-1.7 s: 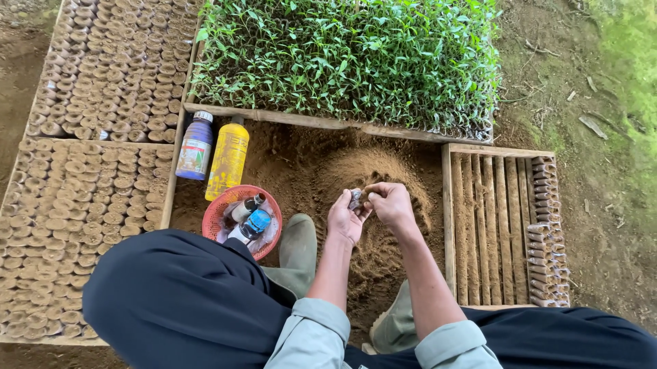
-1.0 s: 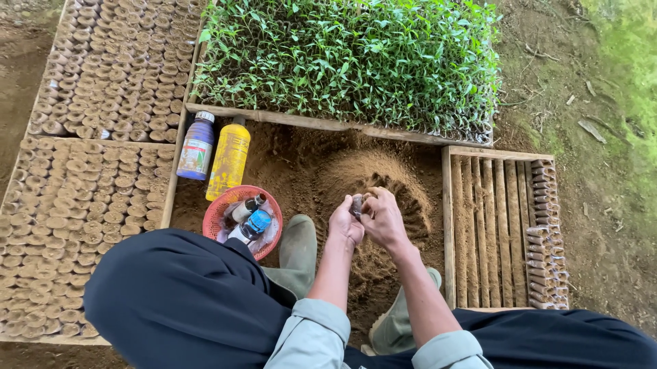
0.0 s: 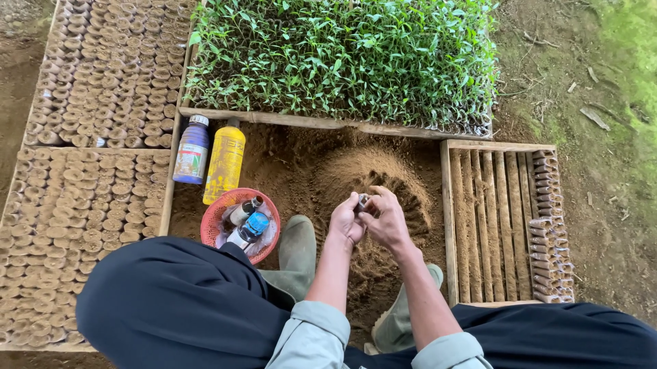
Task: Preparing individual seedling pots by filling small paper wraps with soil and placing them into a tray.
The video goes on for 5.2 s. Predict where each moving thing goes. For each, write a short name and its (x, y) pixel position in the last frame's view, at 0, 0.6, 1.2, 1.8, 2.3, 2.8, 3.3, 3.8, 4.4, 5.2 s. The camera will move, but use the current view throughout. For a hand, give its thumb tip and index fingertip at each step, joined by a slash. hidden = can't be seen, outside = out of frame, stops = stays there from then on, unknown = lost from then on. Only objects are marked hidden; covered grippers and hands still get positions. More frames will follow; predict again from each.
small soil-filled seedling wrap: (362, 203) (362, 204) (355, 201) (361, 204) (363, 203) (363, 203) (362, 200) (356, 202) (354, 197) (350, 194)
left hand: (352, 192)/(361, 195) (353, 200)/(359, 198) (344, 195)/(355, 189) (349, 196)/(360, 193) (353, 196)/(362, 193) (354, 196)/(363, 193) (352, 196)/(360, 193) (344, 197)/(358, 194) (341, 193)/(357, 188) (337, 190)/(352, 187)
right hand: (363, 218)/(366, 210) (362, 213)/(366, 213) (404, 214)/(401, 198) (388, 196)/(386, 195) (377, 204)/(371, 194) (371, 209)/(364, 198) (359, 207)/(362, 207) (381, 196)/(381, 193) (358, 248)/(361, 238) (352, 254)/(354, 252)

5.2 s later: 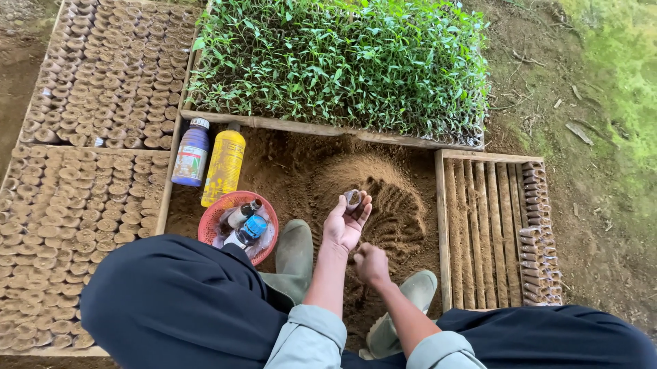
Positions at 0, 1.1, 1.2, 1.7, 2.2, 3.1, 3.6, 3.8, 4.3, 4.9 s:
right hand: (352, 258)/(353, 257) (366, 200)/(357, 191) (361, 199)/(356, 189) (361, 210)/(359, 205) (369, 201)/(372, 197) (358, 255)/(354, 250) (375, 202)/(375, 198) (364, 198)/(364, 192) (364, 201)/(354, 194) (362, 215)/(354, 209)

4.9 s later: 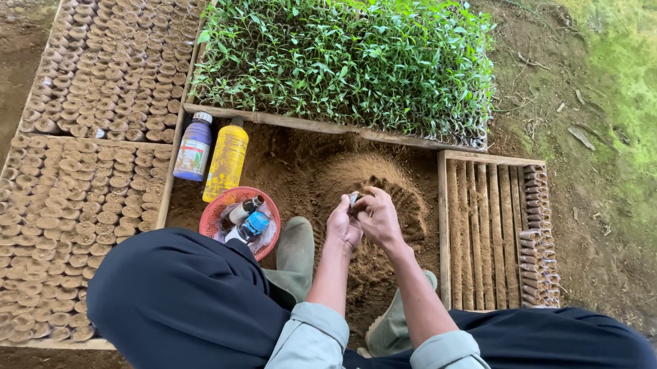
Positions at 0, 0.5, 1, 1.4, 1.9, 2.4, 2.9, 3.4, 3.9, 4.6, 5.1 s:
small soil-filled seedling wrap: (354, 201) (355, 201) (359, 203) (351, 208) (354, 206) (358, 207) (356, 206) (355, 210) (348, 213) (350, 212) (358, 216)
left hand: (342, 195)/(353, 193) (343, 195)/(355, 192) (350, 195)/(359, 193) (340, 203)/(349, 200) (340, 200)/(350, 198) (345, 197)/(351, 194) (345, 197)/(351, 193) (342, 202)/(354, 199) (336, 205)/(345, 206) (338, 203)/(349, 202) (343, 205)/(351, 201)
right hand: (363, 213)/(356, 207) (357, 215)/(358, 209) (361, 202)/(364, 200) (368, 220)/(372, 216) (350, 251)/(351, 246) (370, 203)/(372, 198) (367, 206)/(356, 197) (359, 209)/(363, 201) (346, 260)/(353, 239) (367, 243)/(366, 238) (365, 218)/(362, 209)

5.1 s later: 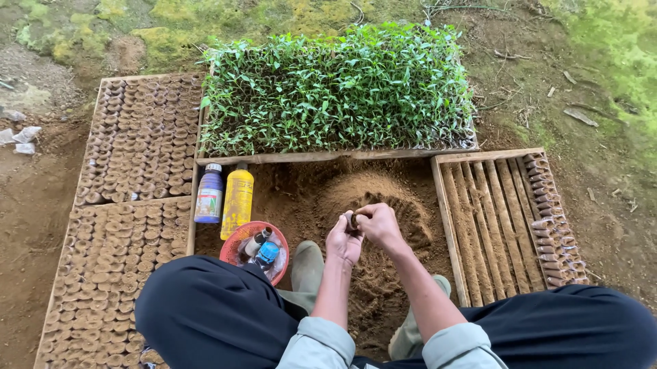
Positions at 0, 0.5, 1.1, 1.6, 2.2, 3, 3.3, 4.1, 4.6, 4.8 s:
left hand: (341, 215)/(349, 210) (341, 214)/(350, 211) (337, 216)/(346, 214) (337, 214)/(344, 215) (341, 212)/(346, 210) (337, 213)/(344, 213) (336, 213)/(344, 213) (338, 213)/(344, 209) (347, 215)/(353, 210) (356, 214)/(361, 210)
right hand: (356, 221)/(352, 214) (354, 220)/(357, 210) (362, 268)/(362, 250) (369, 265)/(364, 264) (355, 214)/(347, 209) (359, 246)/(369, 246) (365, 270)/(366, 267) (354, 211)/(356, 208) (354, 217)/(358, 211) (362, 217)/(365, 210)

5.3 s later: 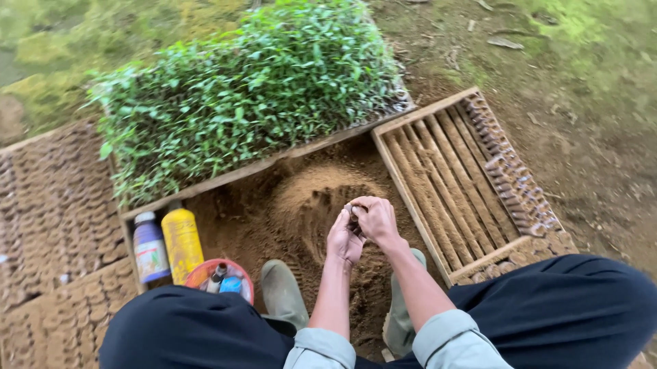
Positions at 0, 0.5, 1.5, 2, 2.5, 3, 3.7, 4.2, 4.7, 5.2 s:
small soil-filled seedling wrap: (354, 215) (425, 195) (481, 166) (485, 156) stops
left hand: (343, 208)/(349, 205) (423, 182)/(422, 181) (449, 175)/(449, 176) (364, 208)/(361, 204) (312, 250)/(309, 241) (290, 245)/(298, 250) (269, 264)/(276, 265) (240, 272)/(249, 269) (246, 271)/(256, 266) (239, 285)/(247, 288)
right hand: (354, 210)/(350, 205) (440, 181)/(437, 176) (496, 151)/(497, 151) (394, 177)/(394, 175) (337, 231)/(334, 228) (312, 232)/(315, 246) (231, 276)/(232, 274) (220, 299)/(226, 296) (214, 294)/(214, 294) (215, 276)/(215, 278)

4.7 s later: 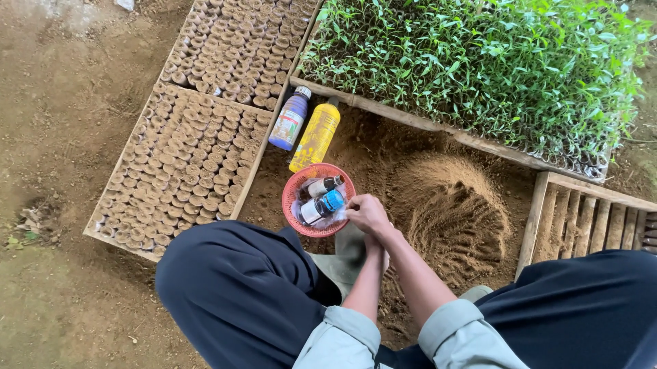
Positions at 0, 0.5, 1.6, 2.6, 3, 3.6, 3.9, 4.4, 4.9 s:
small empty translucent seedling wrap: (342, 214) (351, 207) (461, 225) (502, 260) (510, 263) (507, 263) (499, 261) (497, 259) (486, 255)
left hand: (380, 217)/(388, 220) (359, 220)/(363, 227) (453, 223)/(455, 227) (493, 253)/(489, 256) (496, 257)/(496, 255) (506, 270)/(502, 262) (497, 248)/(497, 261) (489, 258)/(487, 255) (481, 249)/(475, 237)
right hand: (346, 214)/(343, 213) (360, 202)/(357, 203) (471, 236)/(470, 235) (514, 257)/(508, 258) (521, 258)/(513, 260) (515, 256)/(505, 257) (507, 255)/(499, 257) (509, 256)/(502, 258) (495, 267)/(499, 262)

